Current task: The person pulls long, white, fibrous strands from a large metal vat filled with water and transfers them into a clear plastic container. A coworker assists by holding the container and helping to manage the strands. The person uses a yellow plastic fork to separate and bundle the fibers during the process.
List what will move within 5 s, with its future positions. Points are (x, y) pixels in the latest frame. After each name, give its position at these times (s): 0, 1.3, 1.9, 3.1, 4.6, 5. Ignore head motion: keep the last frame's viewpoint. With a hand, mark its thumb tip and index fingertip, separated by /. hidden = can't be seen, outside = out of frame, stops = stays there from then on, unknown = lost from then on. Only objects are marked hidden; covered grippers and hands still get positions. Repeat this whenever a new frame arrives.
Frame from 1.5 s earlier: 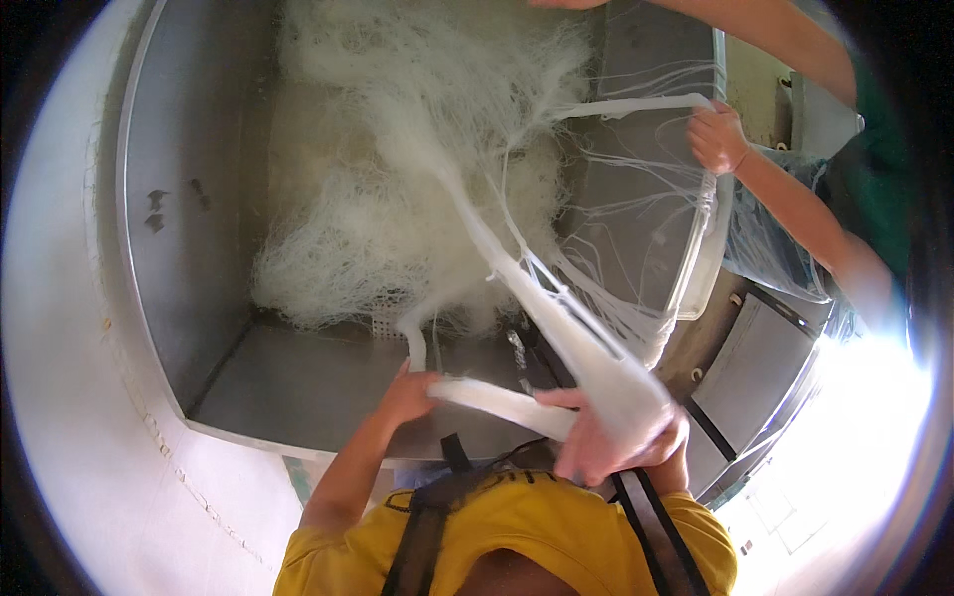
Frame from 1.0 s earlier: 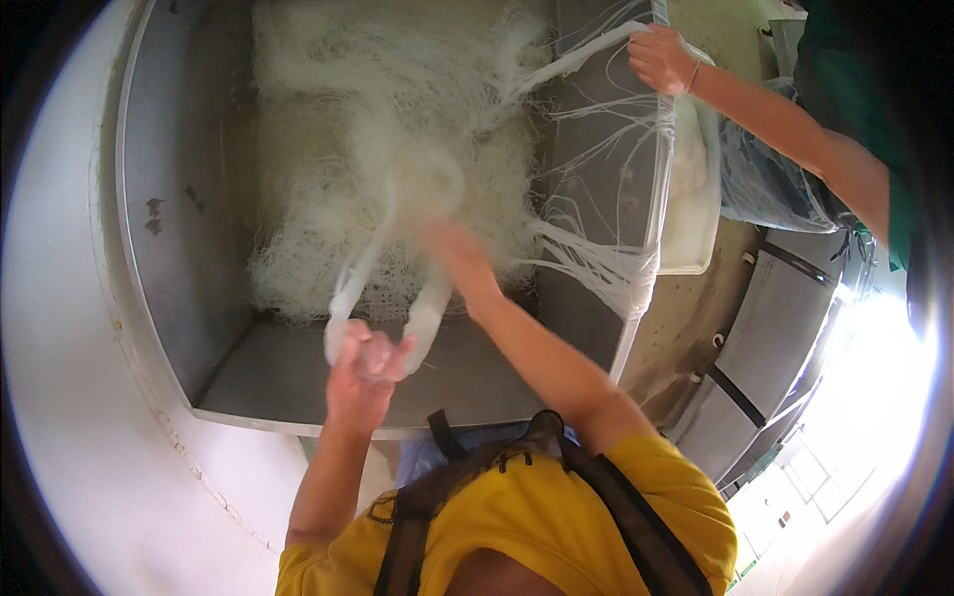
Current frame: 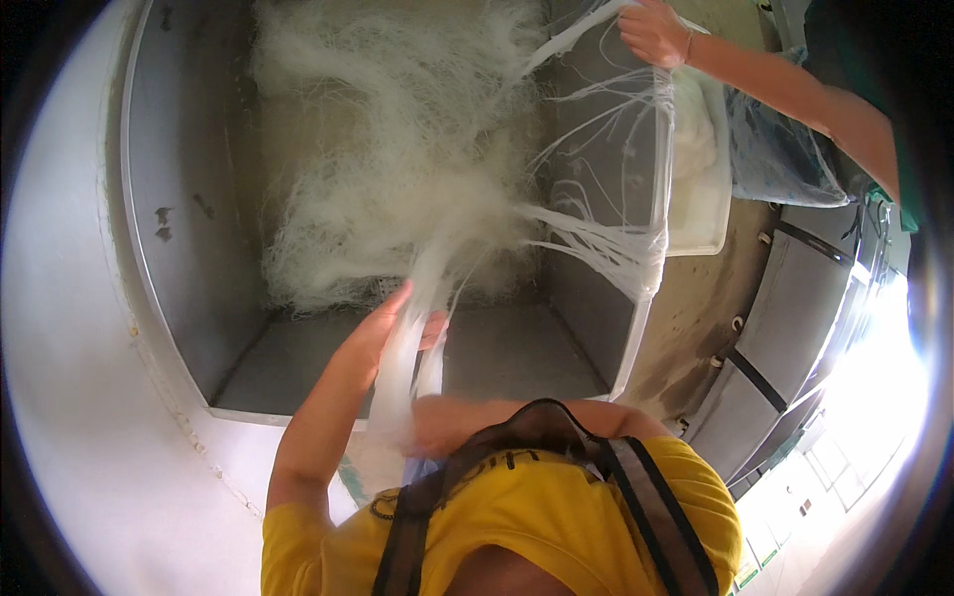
bundle of white fibrous strands: (426, 268) (397, 270) (382, 290) (380, 272) (396, 329) (387, 305)
left hand: (409, 288)/(429, 302) (347, 315)/(375, 330) (262, 587)/(262, 567) unknown
right hand: (400, 451)/(396, 434) (357, 485)/(340, 474) (400, 255)/(372, 276) unknown

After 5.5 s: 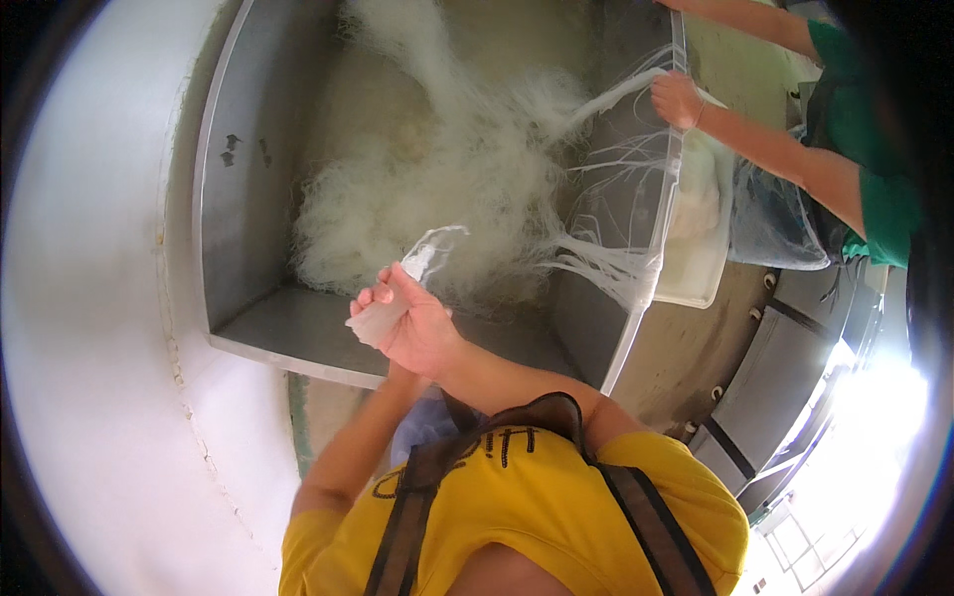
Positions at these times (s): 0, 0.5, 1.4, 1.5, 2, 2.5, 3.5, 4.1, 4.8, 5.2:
bundle of white fibrous strands: (417, 261) (438, 271) (450, 283) (475, 282) (458, 245) (455, 245) (465, 236) (477, 253) (472, 236) (486, 217)
left hand: (435, 319)/(416, 290) (397, 334)/(406, 325) (471, 402)/(470, 386) (441, 399)/(447, 395) (454, 223)/(481, 230) (503, 292)/(504, 289) (529, 312)/(534, 305) (470, 221)/(485, 230) (469, 237)/(480, 241) (528, 262)/(530, 268)
right hand: (403, 264)/(388, 278) (438, 267)/(416, 294) (463, 263)/(445, 276) (483, 246)/(469, 251) (569, 406)/(553, 392) (500, 273)/(498, 269) (514, 264)/(509, 271) (576, 399)/(574, 389) (521, 375)/(511, 375) (555, 287)/(549, 283)

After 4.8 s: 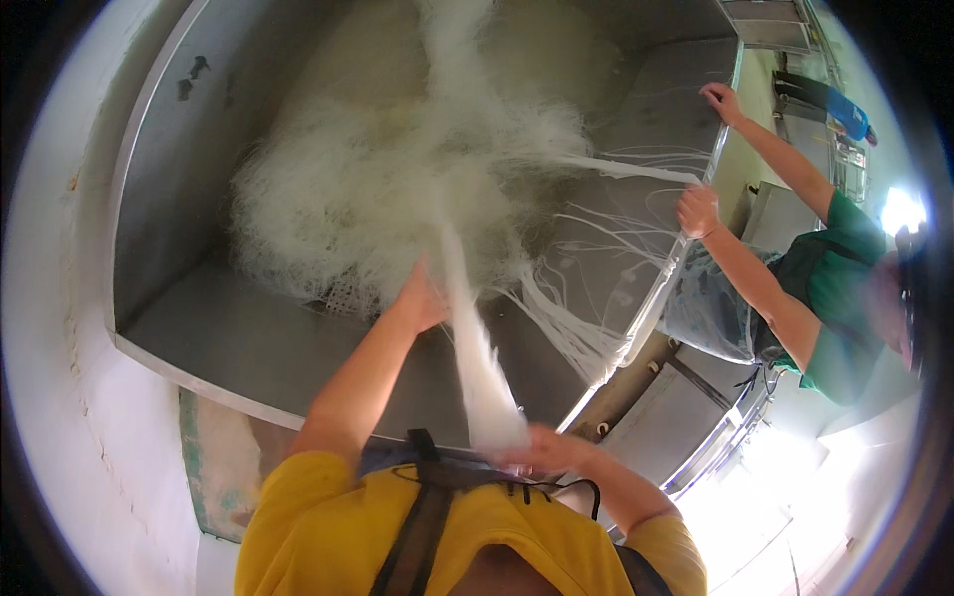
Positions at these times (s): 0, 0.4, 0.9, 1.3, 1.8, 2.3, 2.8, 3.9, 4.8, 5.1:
bundle of white fibrous strands: (455, 276) (470, 255) (458, 273) (467, 252) (456, 293) (476, 286) (467, 299) (474, 313) (469, 294) (465, 271)
left hand: (441, 268)/(447, 271) (512, 323)/(507, 324) (442, 260)/(454, 270) (514, 407)/(512, 392) (443, 257)/(456, 266) (525, 427)/(522, 416) (450, 278)/(471, 291) (463, 268)/(473, 272) (451, 265)/(459, 279) (485, 292)/(487, 296)
right hand: (498, 445)/(481, 439) (524, 346)/(514, 338) (482, 447)/(468, 432) (506, 278)/(480, 288) (517, 480)/(498, 470) (499, 286)/(472, 301) (537, 478)/(525, 468) (550, 477)/(537, 469) (529, 476)/(509, 466) (537, 398)/(539, 373)

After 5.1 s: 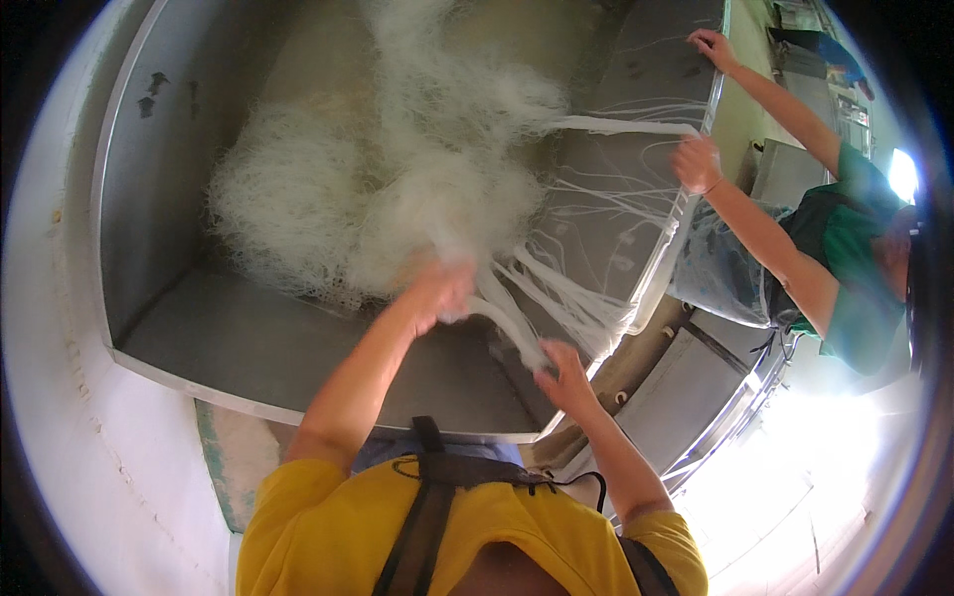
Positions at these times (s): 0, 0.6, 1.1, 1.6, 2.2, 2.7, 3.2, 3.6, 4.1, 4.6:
bundle of white fibrous strands: (450, 246) (454, 256) (431, 238) (376, 230) (382, 251) (421, 251) (478, 295) (549, 301) hidden (859, 406)
yellow plastic strip: hidden hidden hidden (323, 151) (323, 151) (323, 151) (473, 273) (429, 244) (516, 26) hidden
left hand: (472, 266)/(475, 270) (427, 266)/(428, 260) (374, 201)/(365, 189) (334, 205)/(341, 218) (427, 305)/(431, 313) (404, 349)/(404, 331) (450, 250)/(455, 264) (380, 206)/(401, 223) unknown
right hand: (537, 373)/(538, 347) (511, 373)/(494, 373) (481, 387)/(473, 387) (462, 389)/(451, 386) (493, 347)/(489, 334) (463, 311)/(440, 311) (558, 428)/(531, 411) (620, 418)/(593, 401) (780, 529)/(777, 525) unknown

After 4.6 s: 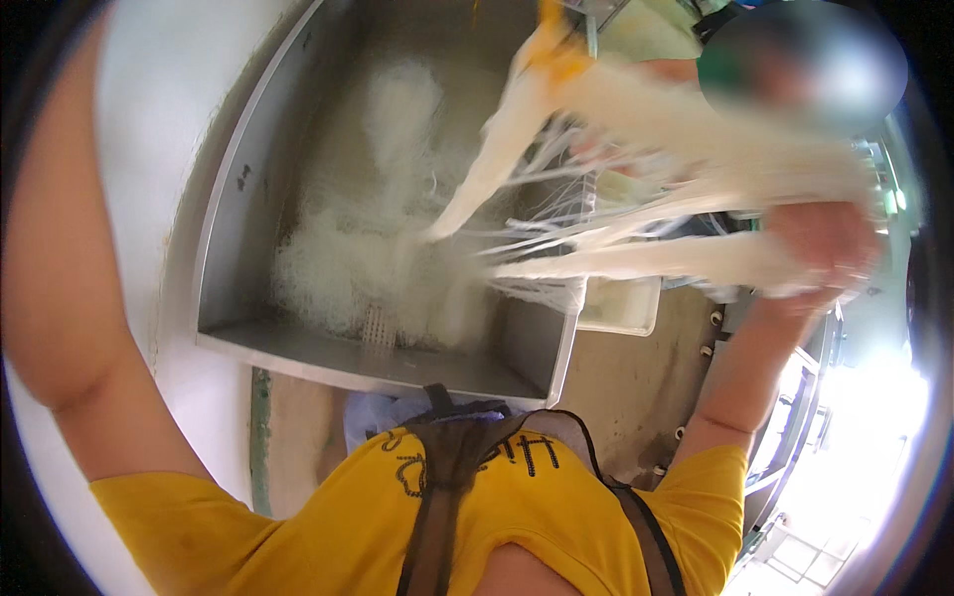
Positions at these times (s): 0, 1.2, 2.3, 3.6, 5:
bundle of white fibrous strands: (611, 112) (493, 256) (486, 270) (467, 280) (484, 293)
yellow plastic strip: hidden (430, 267) (460, 250) (409, 300) (454, 314)
right hand: (859, 213)/(851, 232) (465, 278)/(474, 236) (468, 275)/(482, 241) (477, 303)/(473, 284) (497, 312)/(514, 276)

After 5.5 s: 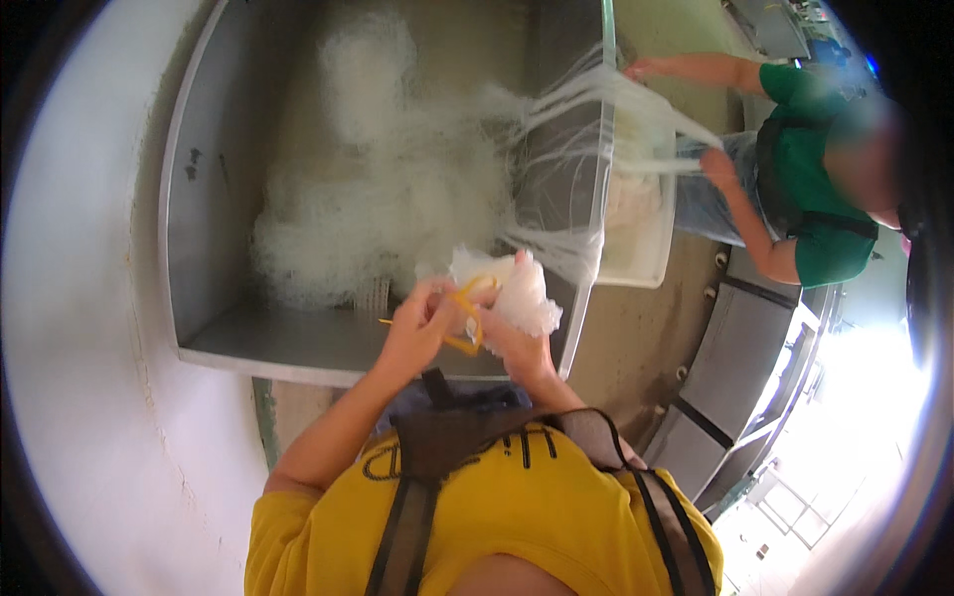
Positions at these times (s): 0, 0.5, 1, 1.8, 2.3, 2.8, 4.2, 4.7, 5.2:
bundle of white fibrous strands: (504, 283) (514, 296) (508, 293) (487, 278) (466, 238) (464, 240) (451, 250) (451, 244) (458, 245)
yellow plastic strip: (467, 310) (478, 311) (480, 325) (452, 307) (482, 269) (486, 282) (468, 287) (461, 281) (469, 283)
left hand: (449, 303)/(448, 291) (464, 316)/(458, 303) (467, 326)/(465, 315) (416, 277)/(427, 288) (377, 227)/(370, 219) (466, 121)/(460, 118) (426, 140)/(422, 135) (307, 87)/(301, 86) (444, 108)/(442, 105)
right hand: (480, 311)/(512, 265) (482, 319)/(501, 277) (488, 325)/(488, 300) (492, 332)/(489, 282) (467, 298)/(467, 291) (471, 294)/(470, 288) (457, 297)/(458, 296) (446, 297)/(444, 292) (450, 293)/(450, 293)

